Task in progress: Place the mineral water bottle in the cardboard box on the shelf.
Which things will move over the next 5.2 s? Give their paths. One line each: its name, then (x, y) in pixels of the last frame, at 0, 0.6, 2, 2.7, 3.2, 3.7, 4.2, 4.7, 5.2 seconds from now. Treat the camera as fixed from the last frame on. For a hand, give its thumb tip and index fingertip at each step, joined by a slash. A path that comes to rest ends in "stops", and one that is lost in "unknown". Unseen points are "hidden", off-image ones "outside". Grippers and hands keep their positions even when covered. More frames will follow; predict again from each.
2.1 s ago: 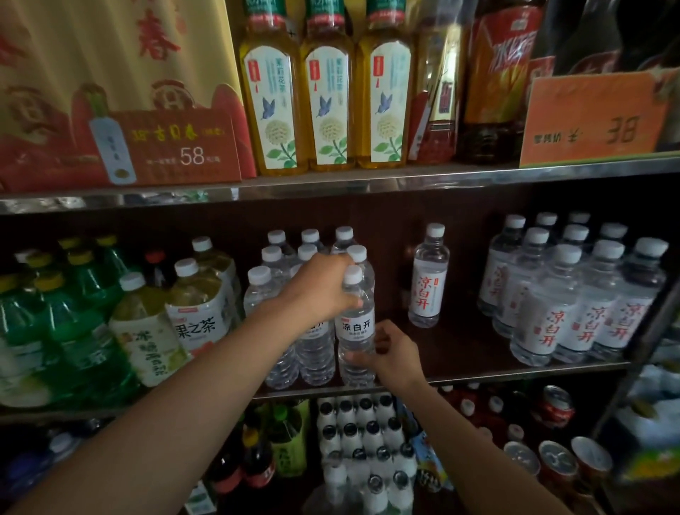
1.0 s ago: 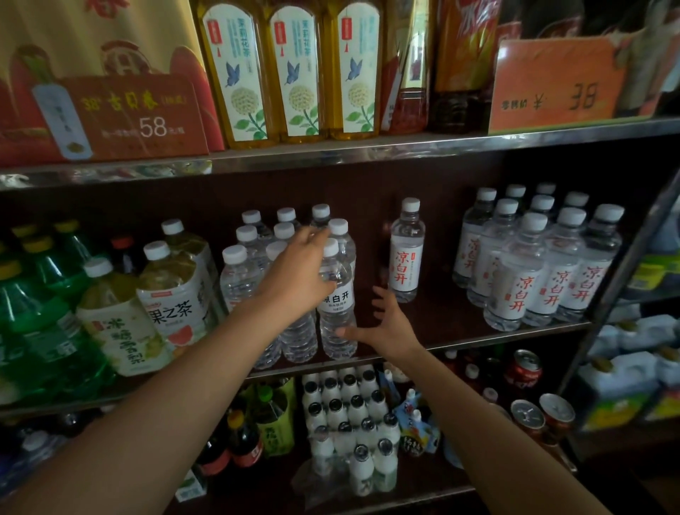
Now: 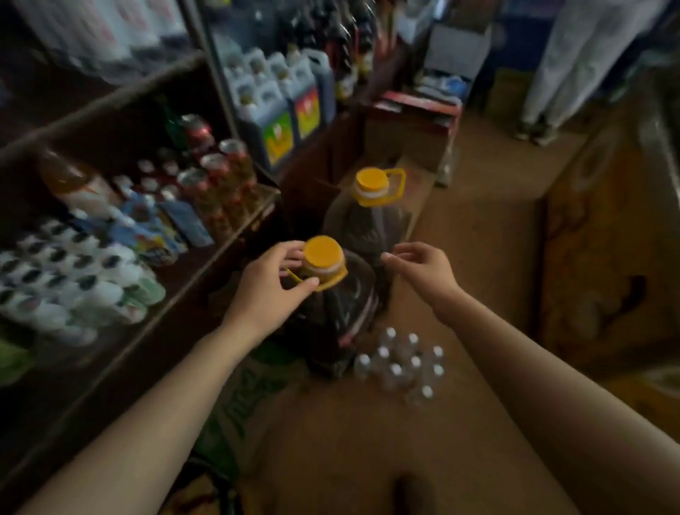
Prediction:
clear water bottle with black-lettered label: hidden (430, 398) (462, 368) (320, 187) outside outside outside outside outside
left hand: (318, 282)/(305, 246) (423, 407)/(419, 380) (471, 337)/(461, 336) (314, 60)/(309, 60) unknown
right hand: (382, 257)/(391, 253) (461, 396)/(459, 389) (451, 396)/(460, 362) (346, 253)/(291, 215) outside outside outside outside outside

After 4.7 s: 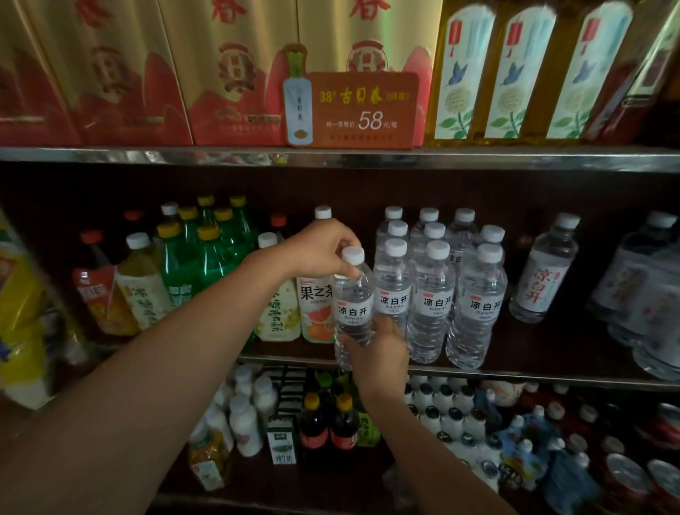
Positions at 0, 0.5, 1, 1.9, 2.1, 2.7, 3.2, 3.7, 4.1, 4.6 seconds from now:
left hand: (362, 276)/(364, 260) (359, 273)/(364, 247) (353, 264)/(340, 230) outside unknown
right hand: (341, 335)/(368, 316) (344, 333)/(369, 321) (362, 339)/(381, 321) outside unknown

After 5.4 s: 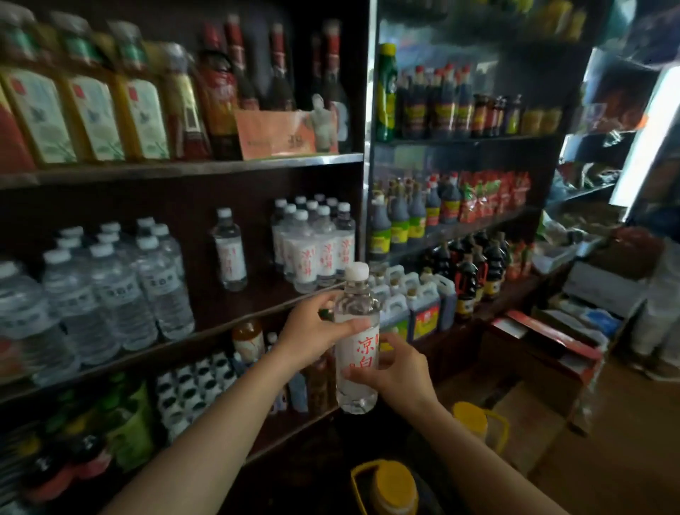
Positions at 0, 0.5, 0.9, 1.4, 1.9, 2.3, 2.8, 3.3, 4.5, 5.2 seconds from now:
clear water bottle with red-lettered label: (357, 340) (280, 275) (270, 264) (268, 248) (266, 237) stops
left hand: (368, 321)/(358, 299) (285, 264)/(277, 252) (274, 253)/(267, 233) (268, 237)/(260, 219) (265, 231)/(254, 212) (269, 233)/(250, 214) (276, 250)/(276, 249) (366, 333)/(359, 328) outside outside
right hand: (344, 374)/(366, 347) (271, 295)/(283, 276) (258, 278)/(274, 263) (266, 260)/(276, 259) (266, 254)/(273, 251) (261, 258)/(276, 247) (288, 282)/(294, 276) (394, 346)/(405, 341) outside outside

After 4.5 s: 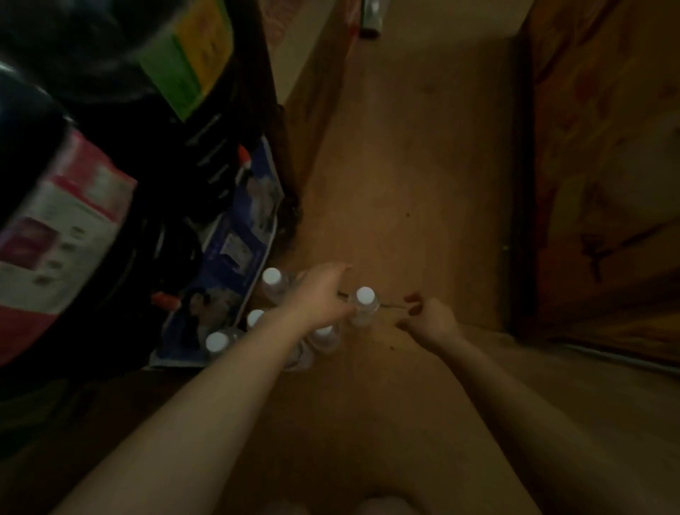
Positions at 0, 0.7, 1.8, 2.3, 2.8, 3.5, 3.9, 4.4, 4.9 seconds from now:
left hand: (360, 303)/(351, 261) (385, 299)/(373, 287) unknown
right hand: (398, 323)/(404, 300) (367, 318)/(375, 298) unknown

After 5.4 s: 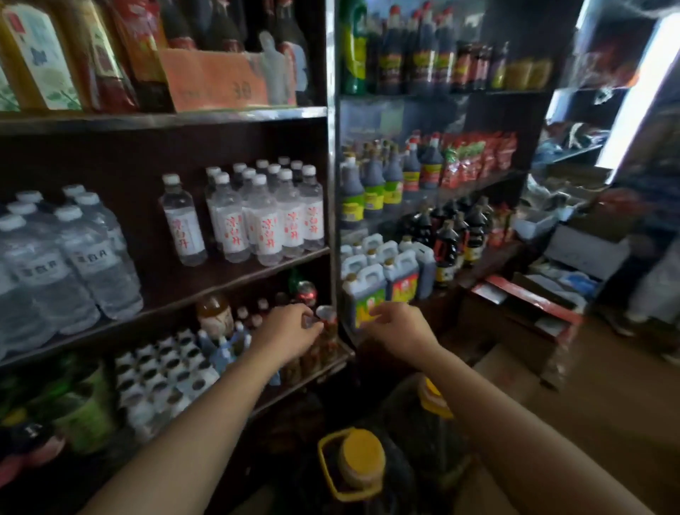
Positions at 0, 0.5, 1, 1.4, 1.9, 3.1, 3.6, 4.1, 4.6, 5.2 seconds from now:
clear water bottle with red-lettered label: hidden outside outside outside outside outside (413, 368) (251, 260) (232, 233) (237, 223)
left hand: (324, 323)/(313, 317) (455, 476)/(438, 450) outside outside outside outside (427, 346)/(408, 311) (264, 243)/(253, 227) (240, 226)/(230, 206) (244, 220)/(222, 201)
right hand: (360, 322)/(371, 319) (512, 478)/(519, 472) outside outside outside outside (385, 418)/(415, 375) (239, 299)/(263, 274) (223, 265)/(246, 245) (233, 252)/(250, 245)

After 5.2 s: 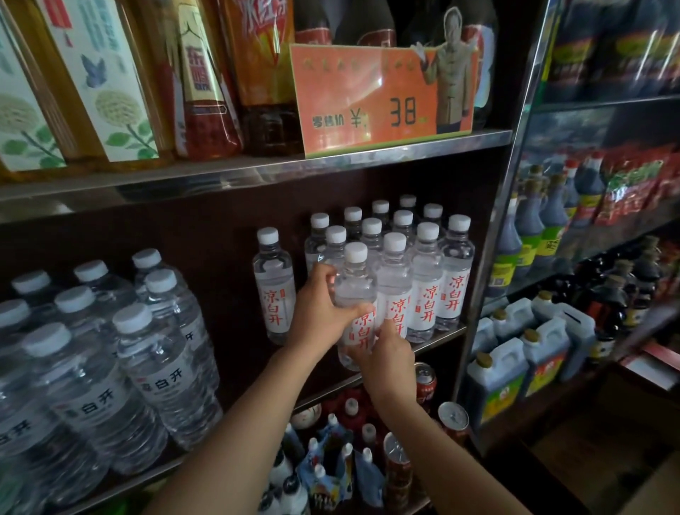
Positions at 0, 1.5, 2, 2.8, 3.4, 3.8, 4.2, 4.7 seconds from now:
clear water bottle with red-lettered label: (357, 307) (345, 295) stops
left hand: (372, 308)/(341, 276) outside outside outside outside outside unknown
right hand: (348, 346)/(371, 336) outside outside outside outside outside unknown

